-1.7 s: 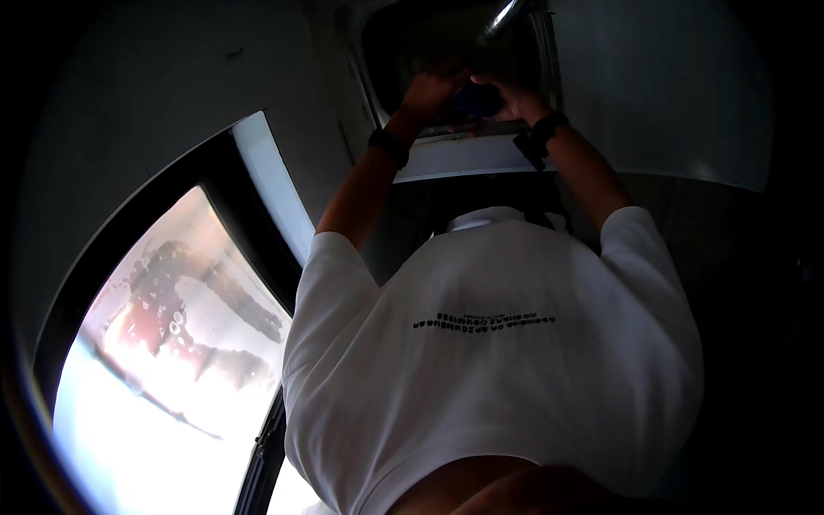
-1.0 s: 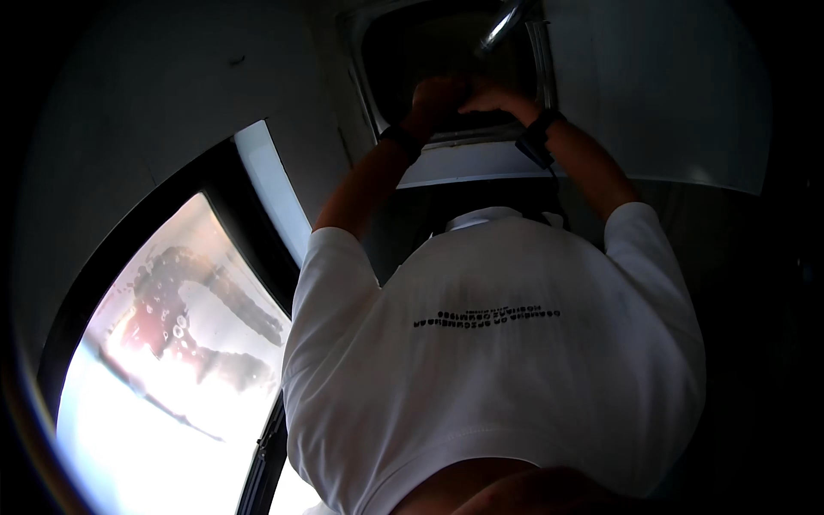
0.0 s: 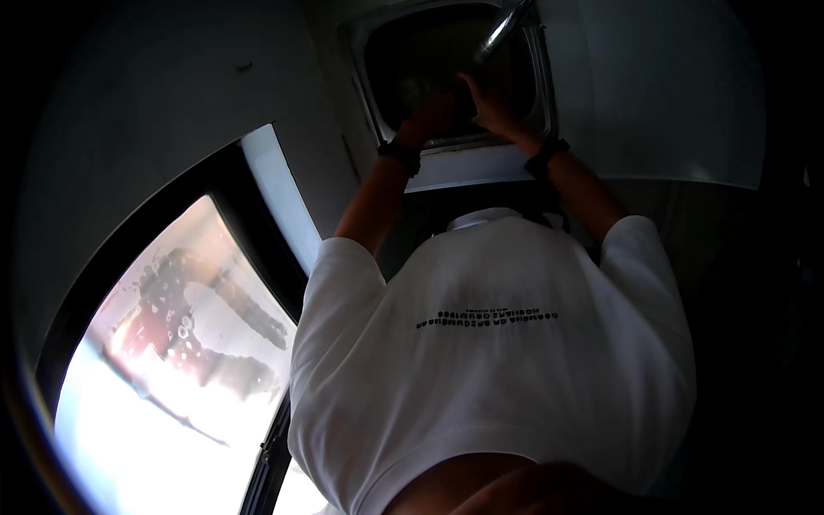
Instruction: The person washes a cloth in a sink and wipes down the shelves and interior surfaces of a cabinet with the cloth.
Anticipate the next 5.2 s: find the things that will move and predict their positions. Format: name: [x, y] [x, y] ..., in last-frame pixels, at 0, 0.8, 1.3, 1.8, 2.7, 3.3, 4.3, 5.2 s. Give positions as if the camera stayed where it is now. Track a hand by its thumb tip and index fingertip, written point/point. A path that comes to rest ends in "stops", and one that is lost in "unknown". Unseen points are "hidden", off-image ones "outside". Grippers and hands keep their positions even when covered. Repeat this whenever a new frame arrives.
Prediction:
blue and grey cloth: [462, 106] [481, 115] [467, 103] [461, 105] [455, 88] [478, 127] [453, 99] [549, 195]
left hand: [466, 113]/[462, 98] [459, 117]/[474, 91] [457, 100]/[452, 97] [467, 105]/[464, 98] [454, 106]/[450, 93] [451, 103]/[469, 81] [450, 95]/[451, 88] [544, 195]/[538, 162]
right hand: [467, 113]/[461, 74] [476, 107]/[452, 108] [450, 114]/[450, 100] [463, 111]/[459, 87] [460, 105]/[449, 64] [468, 116]/[448, 125] [465, 101]/[463, 89] [579, 197]/[567, 196]

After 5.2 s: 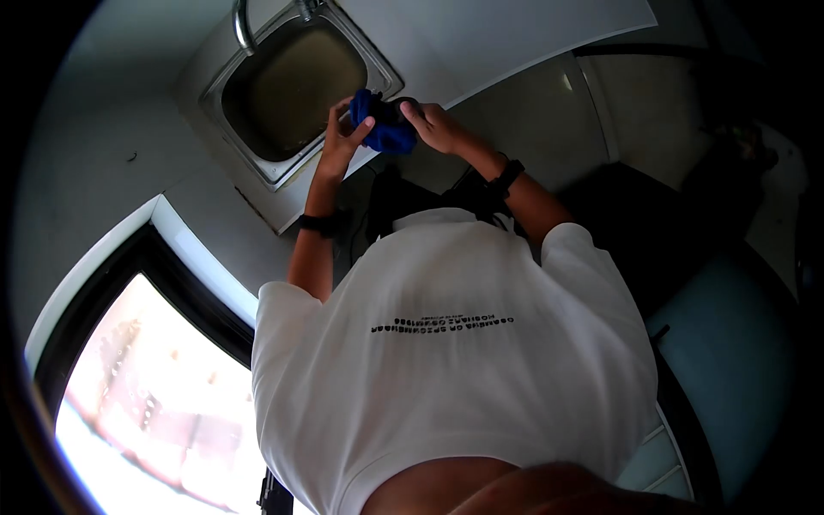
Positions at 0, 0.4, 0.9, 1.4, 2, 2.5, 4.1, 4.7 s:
blue and grey cloth: [385, 124] [534, 130] [542, 157] [558, 153] [571, 89] [473, 44] [504, 18] [465, 6]
left hand: [375, 125]/[359, 105] [504, 150]/[500, 130] [595, 172]/[592, 150] [574, 200]/[576, 183] [506, 88]/[508, 84] [497, 72]/[500, 55] [467, 62]/[483, 48] [464, 58]/[487, 44]
right hand: [409, 104]/[411, 116] [581, 97]/[558, 99] [522, 171]/[512, 166] [541, 175]/[536, 156] [568, 88]/[577, 68] [470, 56]/[467, 43] [482, 18]/[477, 5] outside

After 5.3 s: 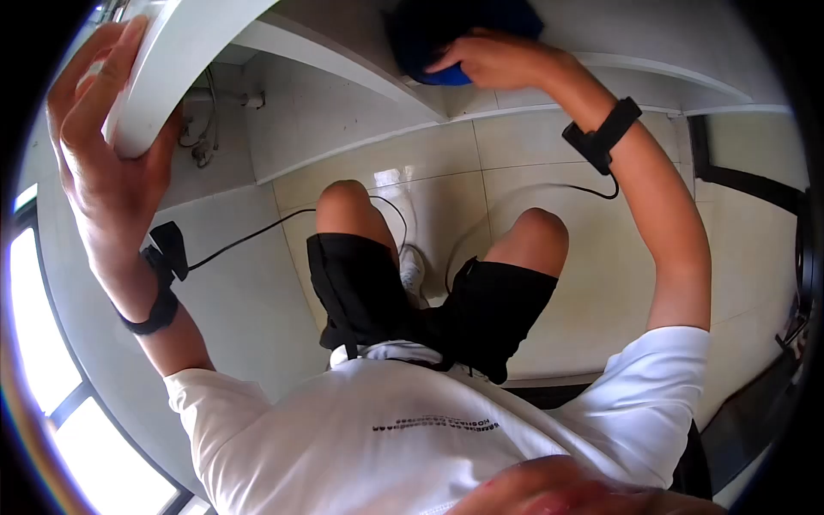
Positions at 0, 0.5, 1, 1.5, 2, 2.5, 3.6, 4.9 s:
blue and grey cloth: [453, 32] [432, 30] [404, 29] [384, 49] [389, 40] [373, 1] [480, 47] [642, 49]
left hand: [157, 92]/[135, 39] [178, 83]/[152, 33] [196, 89]/[180, 42] [205, 88]/[192, 34] [199, 75]/[171, 24] [169, 108]/[125, 65] [126, 348]/[91, 385] unknown
right hand: [467, 58]/[439, 53] outside outside [312, 29]/[309, 15] outside outside [413, 81]/[399, 53] [644, 21]/[657, 4]

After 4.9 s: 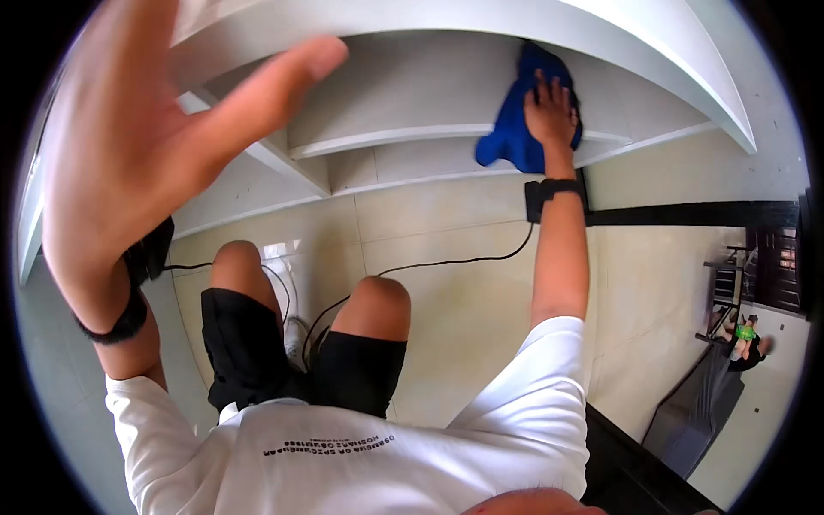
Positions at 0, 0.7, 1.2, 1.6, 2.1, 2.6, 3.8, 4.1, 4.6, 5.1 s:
blue and grey cloth: [528, 113] [563, 127] [526, 113] [559, 111] hidden hidden [514, 65] [544, 28] [561, 9] [578, 79]
left hand: [240, 42]/outside [227, 47]/outside [216, 30]/outside [203, 10]/outside [211, 162]/[236, 149] unknown
right hand: [532, 87]/[547, 71] [558, 114]/[580, 113] [545, 102]/[558, 80] [544, 94]/[558, 75] [329, 98]/[336, 65] unknown

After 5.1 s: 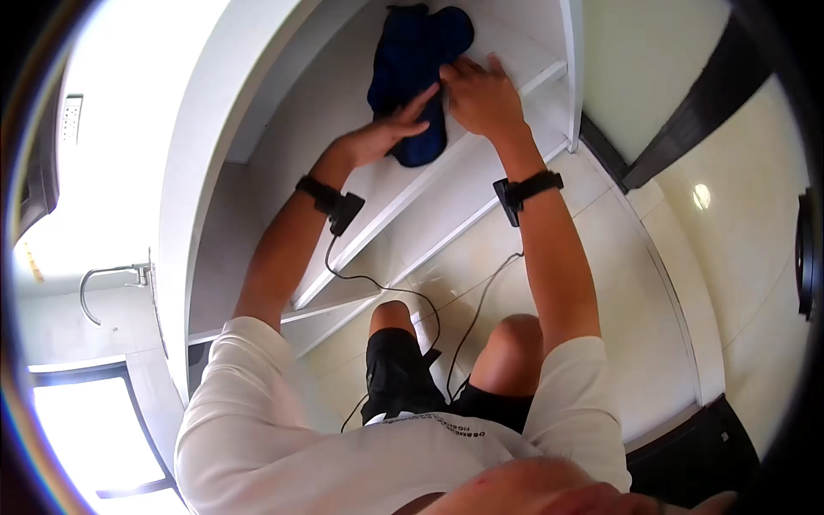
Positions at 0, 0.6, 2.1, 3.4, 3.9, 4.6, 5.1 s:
blue and grey cloth: [412, 80] [385, 154] [462, 72] [495, 89] [497, 93] [494, 94] [428, 131]
left hand: [432, 121]/[434, 87] [372, 218]/[364, 172] [387, 214]/[345, 170] [379, 215]/[343, 176] [380, 213]/[343, 175] [392, 185]/[357, 148] [426, 221]/[421, 199]
right hand: [454, 83]/[450, 69] [400, 124]/[382, 116] [462, 68]/[462, 41] [477, 59]/[484, 52] [473, 82]/[484, 75] [459, 60]/[483, 41] [384, 123]/[408, 101]

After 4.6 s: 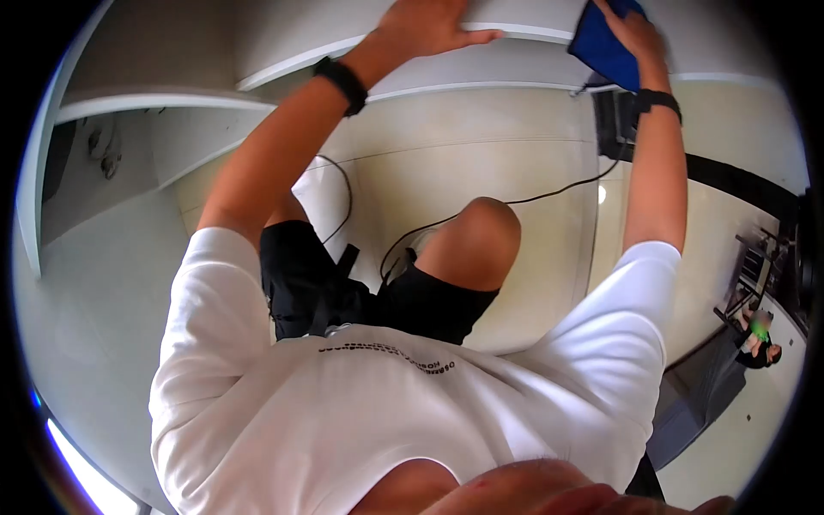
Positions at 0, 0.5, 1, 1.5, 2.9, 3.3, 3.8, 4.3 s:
blue and grey cloth: [609, 44] [532, 11] [516, 43] [419, 38] [448, 7] [404, 46] [454, 23] [407, 81]
left hand: [512, 32]/outside [469, 84]/[478, 59] [503, 61]/[505, 63] [394, 63]/[382, 70] [338, 223]/[335, 220] [357, 153]/[350, 151] [344, 128]/[336, 128] [402, 78]/[402, 88]
right hand: [622, 6]/[640, 15] outside [497, 65]/[506, 44] [439, 46]/[447, 24] outside [380, 43]/[379, 30] [436, 13]/outside [395, 65]/[412, 58]

